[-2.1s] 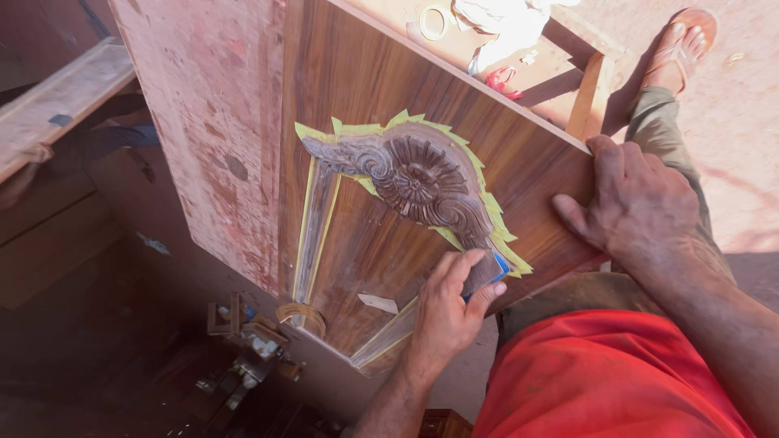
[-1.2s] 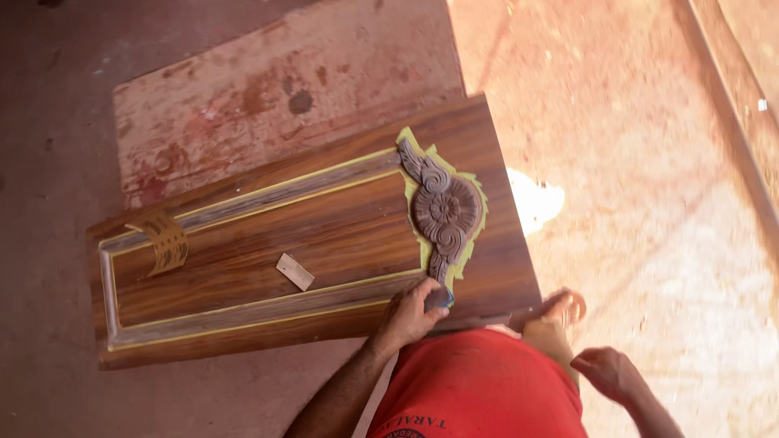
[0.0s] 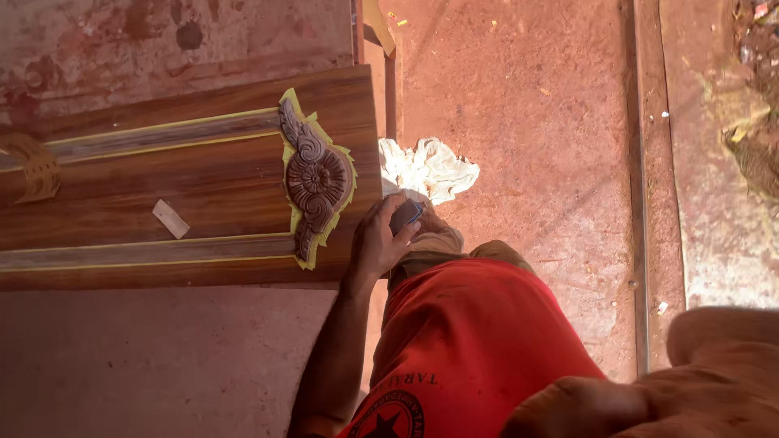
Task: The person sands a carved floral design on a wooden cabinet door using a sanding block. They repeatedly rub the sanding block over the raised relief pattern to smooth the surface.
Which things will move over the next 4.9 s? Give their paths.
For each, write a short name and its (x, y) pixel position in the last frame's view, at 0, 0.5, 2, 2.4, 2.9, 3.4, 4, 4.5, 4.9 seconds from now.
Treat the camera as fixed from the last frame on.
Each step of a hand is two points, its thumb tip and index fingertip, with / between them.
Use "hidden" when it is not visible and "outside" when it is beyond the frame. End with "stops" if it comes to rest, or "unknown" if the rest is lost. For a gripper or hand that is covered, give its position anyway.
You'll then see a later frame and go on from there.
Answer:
small blue-gray sanding pad: (407, 215) (356, 212) (398, 105) (389, 89) (393, 76) (343, 102) (328, 129) (327, 127) (325, 121)
left hand: (416, 223)/(402, 198) (368, 214)/(348, 201) (402, 116)/(383, 122) (390, 103)/(386, 100) (393, 86)/(382, 86) (342, 97)/(345, 101) (325, 125)/(330, 129) (326, 122)/(329, 126) (328, 112)/(328, 121)
right hand: outside/(760, 266) (756, 35)/(662, 33) (381, 94)/(381, 100) (381, 88)/(379, 88) (378, 60)/(381, 63) (257, 153)/(253, 161) (263, 149)/(259, 159) stops

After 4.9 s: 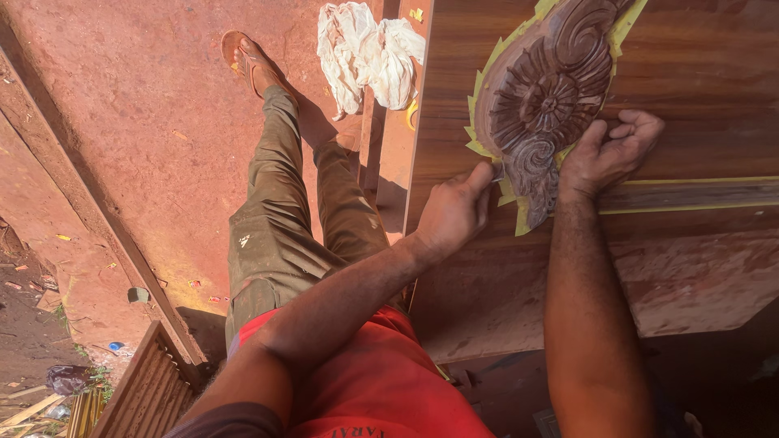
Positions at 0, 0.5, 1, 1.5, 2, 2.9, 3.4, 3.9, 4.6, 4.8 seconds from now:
small blue-gray sanding pad: (495, 176) (501, 193) (469, 149) (495, 74) (535, 33) outside (545, 1) outside outside outside
left hand: (486, 189)/(491, 176) (505, 205)/(506, 189) (481, 154)/(481, 154) (487, 85)/(497, 56) (515, 46)/(518, 37) (536, 22)/outside (529, 30)/(539, 8) outside outside outside

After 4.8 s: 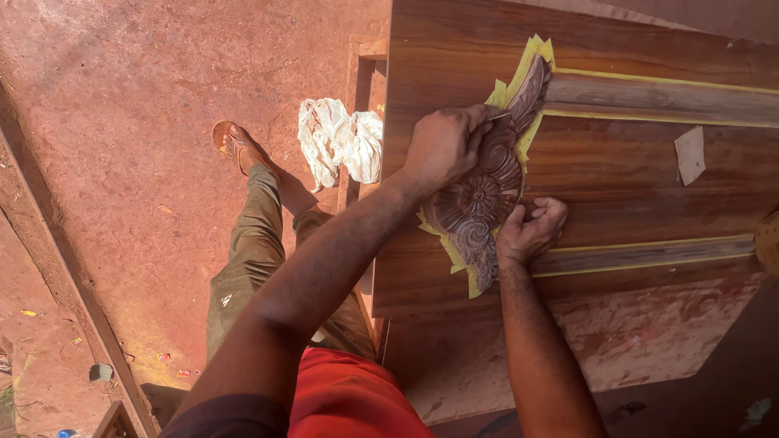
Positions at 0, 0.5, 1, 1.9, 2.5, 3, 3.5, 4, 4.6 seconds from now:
small blue-gray sanding pad: (497, 117) (524, 74) (537, 57) (484, 117) (500, 96) (512, 74) (527, 46) (545, 12) (442, 18)
left hand: (487, 131)/(493, 117) (509, 91)/(518, 72) (533, 65)/(532, 54) (507, 97)/(506, 110) (495, 94)/(518, 88) (490, 93)/(504, 95) (366, 33)/(372, 45) (544, 11)/(544, 16) (415, 2)/(429, 34)
right hand: (518, 213)/(536, 211) (516, 208)/(537, 203) (511, 205)/(533, 200) (506, 198)/(531, 198) (516, 200)/(534, 199) (531, 187)/(539, 191) (218, 187)/(217, 187) (298, 128)/(303, 124) (424, 16)/(428, 40)

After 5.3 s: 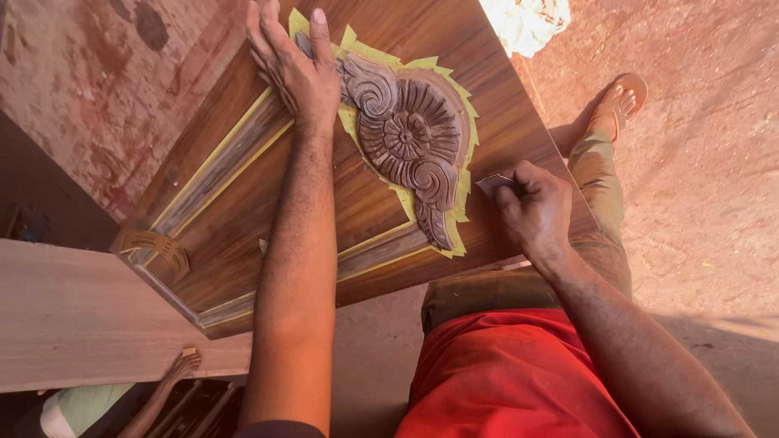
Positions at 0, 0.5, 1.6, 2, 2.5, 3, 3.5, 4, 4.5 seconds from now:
small blue-gray sanding pad: (494, 185) (471, 171) (465, 166) (462, 177) (456, 172) (460, 166) (472, 174) (465, 167) (464, 165)
left hand: (319, 18)/(276, 4) (319, 30)/(309, 13) (322, 29)/(310, 13) (323, 35)/(313, 23) (322, 31)/(314, 18) (321, 25)/(315, 13) (322, 32)/(317, 21) (319, 34)/(313, 21) (323, 38)/(316, 24)
right hand: (505, 191)/(499, 183) (478, 175)/(479, 165) (468, 172)/(467, 166) (467, 177)/(464, 168) (462, 183)/(460, 164) (470, 181)/(457, 157) (479, 178)/(473, 166) (471, 171)/(467, 159) (468, 174)/(467, 163)

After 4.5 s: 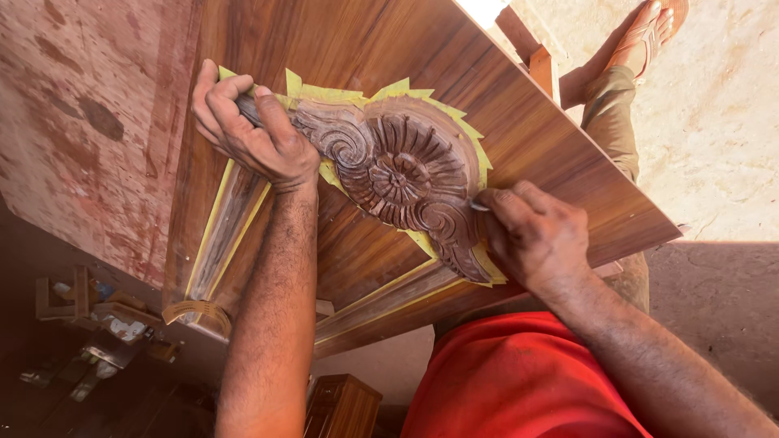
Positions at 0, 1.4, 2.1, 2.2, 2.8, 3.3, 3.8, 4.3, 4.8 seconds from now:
small blue-gray sanding pad: (480, 204) (483, 350) (474, 409) (475, 399) (473, 345) (409, 366) (411, 298) (448, 209) (456, 195)
left hand: (267, 98)/(254, 83) (498, 383)/(485, 311) (464, 422)/(462, 368) (471, 396)/(466, 344) (438, 410)/(450, 384) (433, 399)/(430, 351) (439, 314)/(428, 281) (453, 228)/(471, 195) (464, 199)/(456, 180)
right hand: (487, 212)/(483, 203) (492, 392)/(493, 351) (483, 437)/(462, 401) (487, 437)/(462, 405) (480, 281)/(478, 274) (492, 282)/(486, 271) (594, 218)/(635, 188) (579, 201)/(627, 166) (576, 205)/(621, 160)

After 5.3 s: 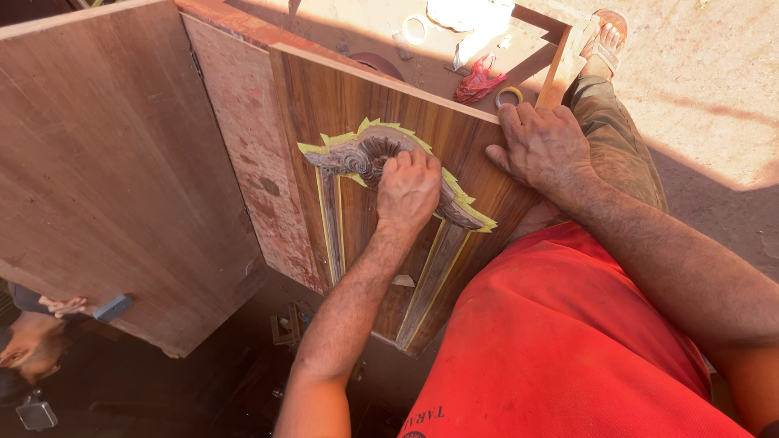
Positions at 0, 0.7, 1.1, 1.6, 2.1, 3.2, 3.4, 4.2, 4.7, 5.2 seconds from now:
small blue-gray sanding pad: (418, 163) (427, 161) (415, 159) (418, 161) hidden (407, 185) (407, 179) (408, 157) hidden hidden
left hand: (423, 172)/(421, 165) (431, 164)/(420, 156) (418, 164)/(405, 155) (423, 165)/(406, 160) (412, 161)/(411, 163) (400, 188)/(398, 185) (421, 172)/(412, 169) (416, 150)/(404, 151) (414, 155)/(402, 154) (418, 155)/(413, 154)

